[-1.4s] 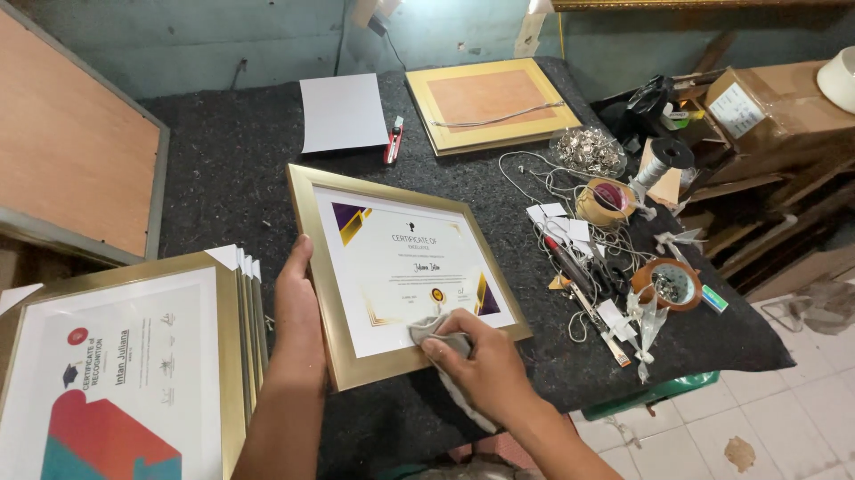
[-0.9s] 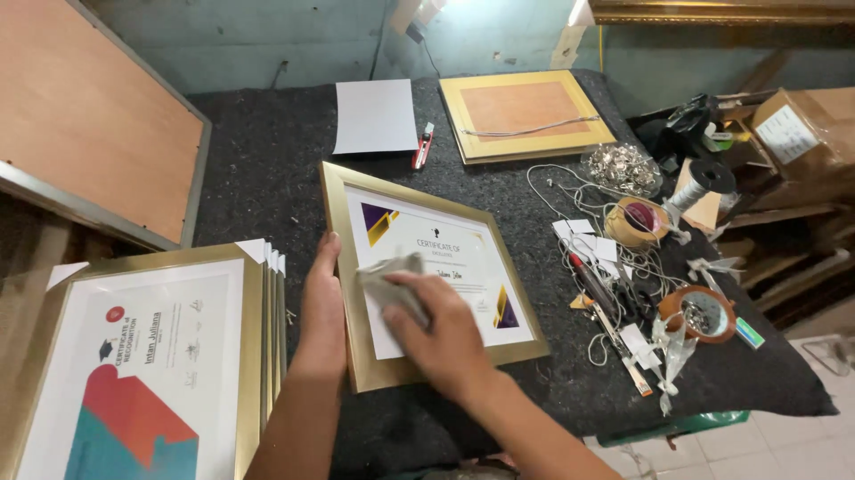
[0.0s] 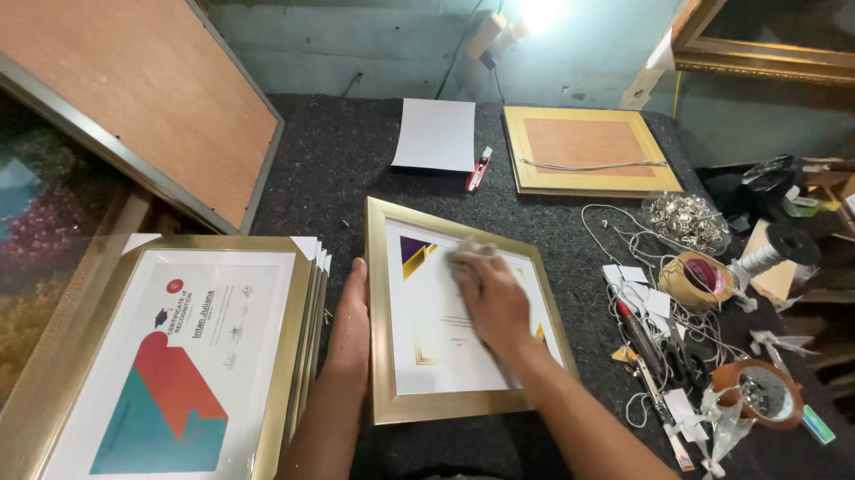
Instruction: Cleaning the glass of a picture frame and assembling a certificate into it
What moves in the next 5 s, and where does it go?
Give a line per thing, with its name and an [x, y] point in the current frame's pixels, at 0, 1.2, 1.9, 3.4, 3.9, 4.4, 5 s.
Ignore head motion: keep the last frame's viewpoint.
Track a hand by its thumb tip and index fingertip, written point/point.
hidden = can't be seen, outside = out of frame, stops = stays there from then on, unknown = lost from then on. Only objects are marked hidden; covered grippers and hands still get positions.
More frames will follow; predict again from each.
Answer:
gold-framed certificate with purple corners: [465, 312] [461, 341] [454, 338] [454, 342] [453, 348] [447, 349] [460, 333]
grey cleaning cloth: [470, 253] [366, 291] [356, 259] [366, 348] [443, 341] [545, 332] [540, 340]
left hand: [377, 259]/[392, 255] [353, 329]/[375, 319] [335, 320]/[379, 307] [327, 328]/[383, 338] [337, 327]/[367, 313] [346, 331]/[379, 319] [374, 313]/[370, 290]
right hand: [457, 276]/[455, 258] [368, 330]/[337, 297] [346, 292]/[331, 264] [372, 390]/[342, 360] [431, 369]/[427, 343] [536, 345]/[547, 338] [532, 353]/[539, 340]

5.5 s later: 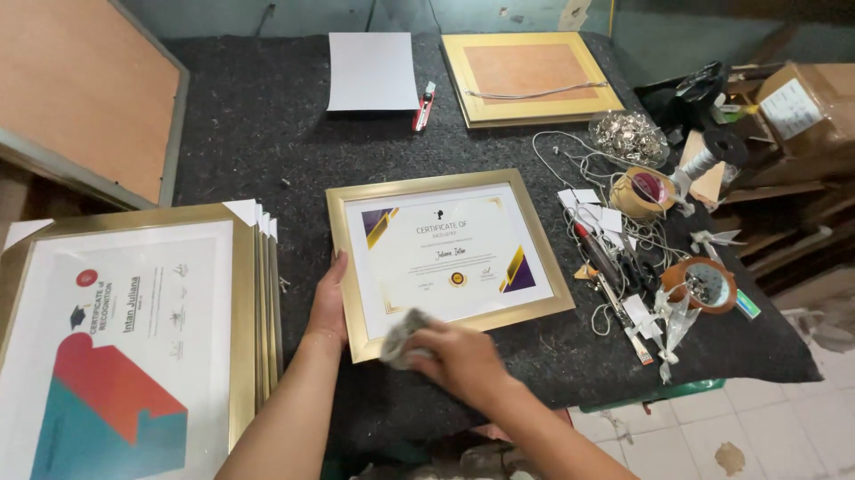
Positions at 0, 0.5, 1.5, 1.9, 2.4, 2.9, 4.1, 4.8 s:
gold-framed certificate with purple corners: [446, 260] [443, 256] [440, 257] [446, 258] [449, 252] [449, 253] [436, 248] [430, 242]
grey cleaning cloth: [406, 339] [459, 304] [524, 219] [372, 273] [423, 220] [502, 172] [482, 170] [386, 195]
left hand: [359, 256]/[360, 237] [354, 249]/[363, 235] [353, 252]/[353, 235] [350, 253]/[370, 246] [348, 242]/[376, 239] [350, 249]/[370, 243] [341, 249]/[363, 242] [328, 230]/[359, 231]
right hand: [409, 363]/[409, 352] [435, 322]/[439, 310] [517, 242]/[520, 224] [356, 302]/[357, 288] [408, 228]/[408, 225] [498, 176]/[502, 179] [469, 180]/[472, 169] [387, 223]/[369, 202]

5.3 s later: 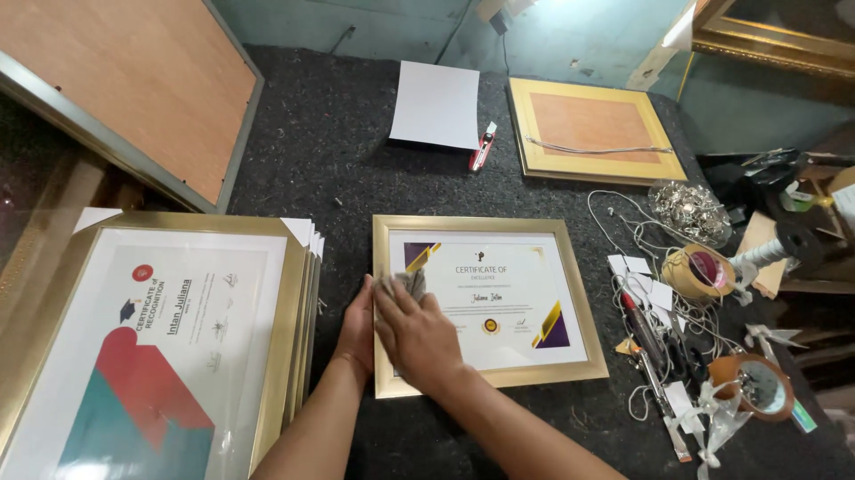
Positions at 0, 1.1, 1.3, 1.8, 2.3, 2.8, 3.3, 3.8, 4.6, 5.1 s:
grey cleaning cloth: [402, 285] [570, 333] [432, 348] [583, 340] [513, 317] [406, 324] [483, 264] [550, 229] [488, 224] [563, 220]
left hand: [373, 274]/[402, 275] [392, 281]/[416, 279] [393, 278]/[419, 279] [393, 283]/[410, 275] [392, 280]/[415, 277] [391, 275]/[418, 278] [391, 274]/[420, 276] [393, 277]/[412, 275] [387, 274]/[406, 275] [382, 269]/[409, 276]
right hand: [379, 321]/[371, 296] [561, 350]/[570, 343] [419, 370]/[423, 356] [563, 351]/[574, 350] [500, 332]/[519, 310] [395, 355]/[394, 330] [469, 276]/[475, 263] [545, 244]/[559, 230] [484, 236]/[486, 226] [557, 236]/[564, 224]

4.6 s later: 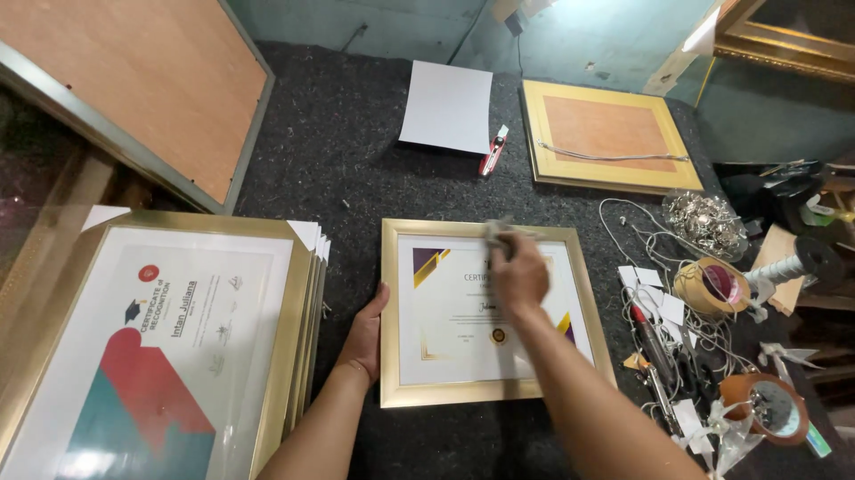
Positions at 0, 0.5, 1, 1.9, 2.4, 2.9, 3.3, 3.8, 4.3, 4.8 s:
grey cleaning cloth: [498, 236] [575, 234] [427, 205] [576, 230] [429, 215] [450, 213] [382, 290] [487, 291] [603, 374] [591, 391]
left hand: [394, 284]/[413, 285] [390, 279]/[416, 287] [389, 278]/[414, 286] [386, 282]/[421, 289] [390, 273]/[418, 285] [384, 277]/[415, 289] [337, 282]/[388, 276] [399, 292]/[413, 284] [400, 299]/[410, 285] [399, 299]/[407, 281]
right hand: [493, 248]/[496, 237] [568, 251]/[576, 239] [412, 225]/[409, 209] [580, 237]/[577, 234] [423, 248]/[412, 229] [445, 242]/[435, 224] [388, 333]/[368, 325] [484, 324]/[471, 310] [598, 393]/[588, 388] [585, 410]/[579, 396]

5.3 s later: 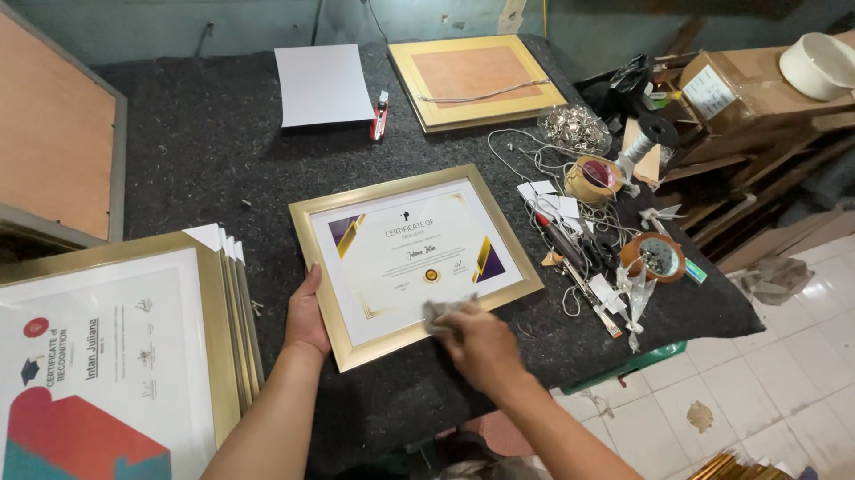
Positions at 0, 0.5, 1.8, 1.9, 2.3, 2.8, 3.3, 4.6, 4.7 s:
gold-framed certificate with purple corners: [414, 260] [413, 259] [417, 253] [416, 257] [417, 247] [419, 240] [416, 240] [418, 248] [419, 249]
grey cleaning cloth: [448, 313] [371, 334] [387, 242] [339, 274] [466, 183] [444, 164] [328, 200] [468, 164] [412, 171]
left hand: [325, 264]/[331, 251] [317, 265]/[349, 257] [328, 258]/[335, 248] [321, 252]/[338, 246] [311, 249]/[355, 247] [310, 243]/[354, 242] [306, 243]/[346, 244] [307, 248]/[345, 246] [312, 249]/[347, 248]
right hand: [441, 335]/[433, 327] [364, 360]/[358, 351] [371, 263]/[371, 249] [321, 304]/[320, 279] [455, 205]/[458, 188] [439, 182]/[432, 163] [329, 228]/[310, 216] [456, 187]/[458, 166] [407, 201]/[392, 167]

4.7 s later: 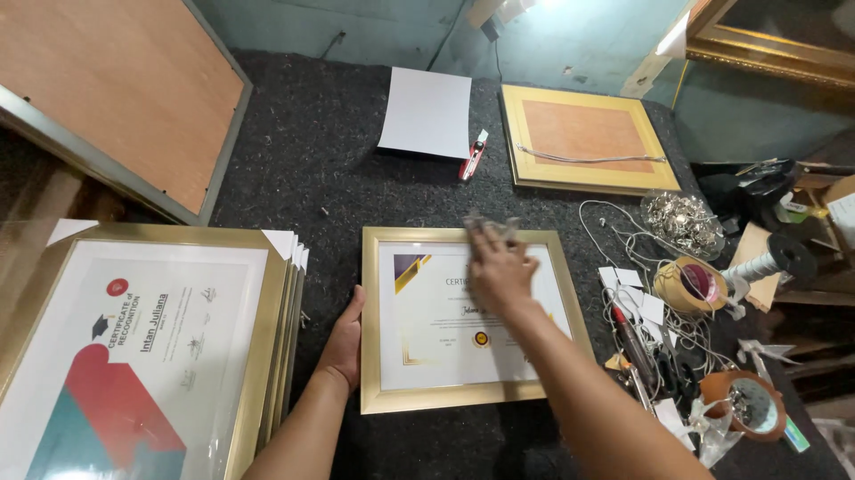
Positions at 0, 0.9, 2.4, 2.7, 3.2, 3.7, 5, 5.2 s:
grey cleaning cloth: [490, 229] [487, 228] [434, 296] [542, 283] [557, 340] [398, 381] [573, 386] [495, 390]
left hand: [368, 286]/[402, 292] [376, 292]/[386, 281] [333, 286]/[382, 279] [365, 285]/[396, 282] [364, 293]/[397, 292] [360, 297]/[401, 298] [364, 298]/[397, 294] [363, 296]/[395, 292]
right hand: [476, 258]/[470, 220] [462, 248]/[472, 226] [412, 337]/[422, 292] [510, 301]/[533, 281] [532, 363]/[556, 329] [415, 426]/[393, 380] [567, 434]/[570, 392] [494, 430]/[488, 395]

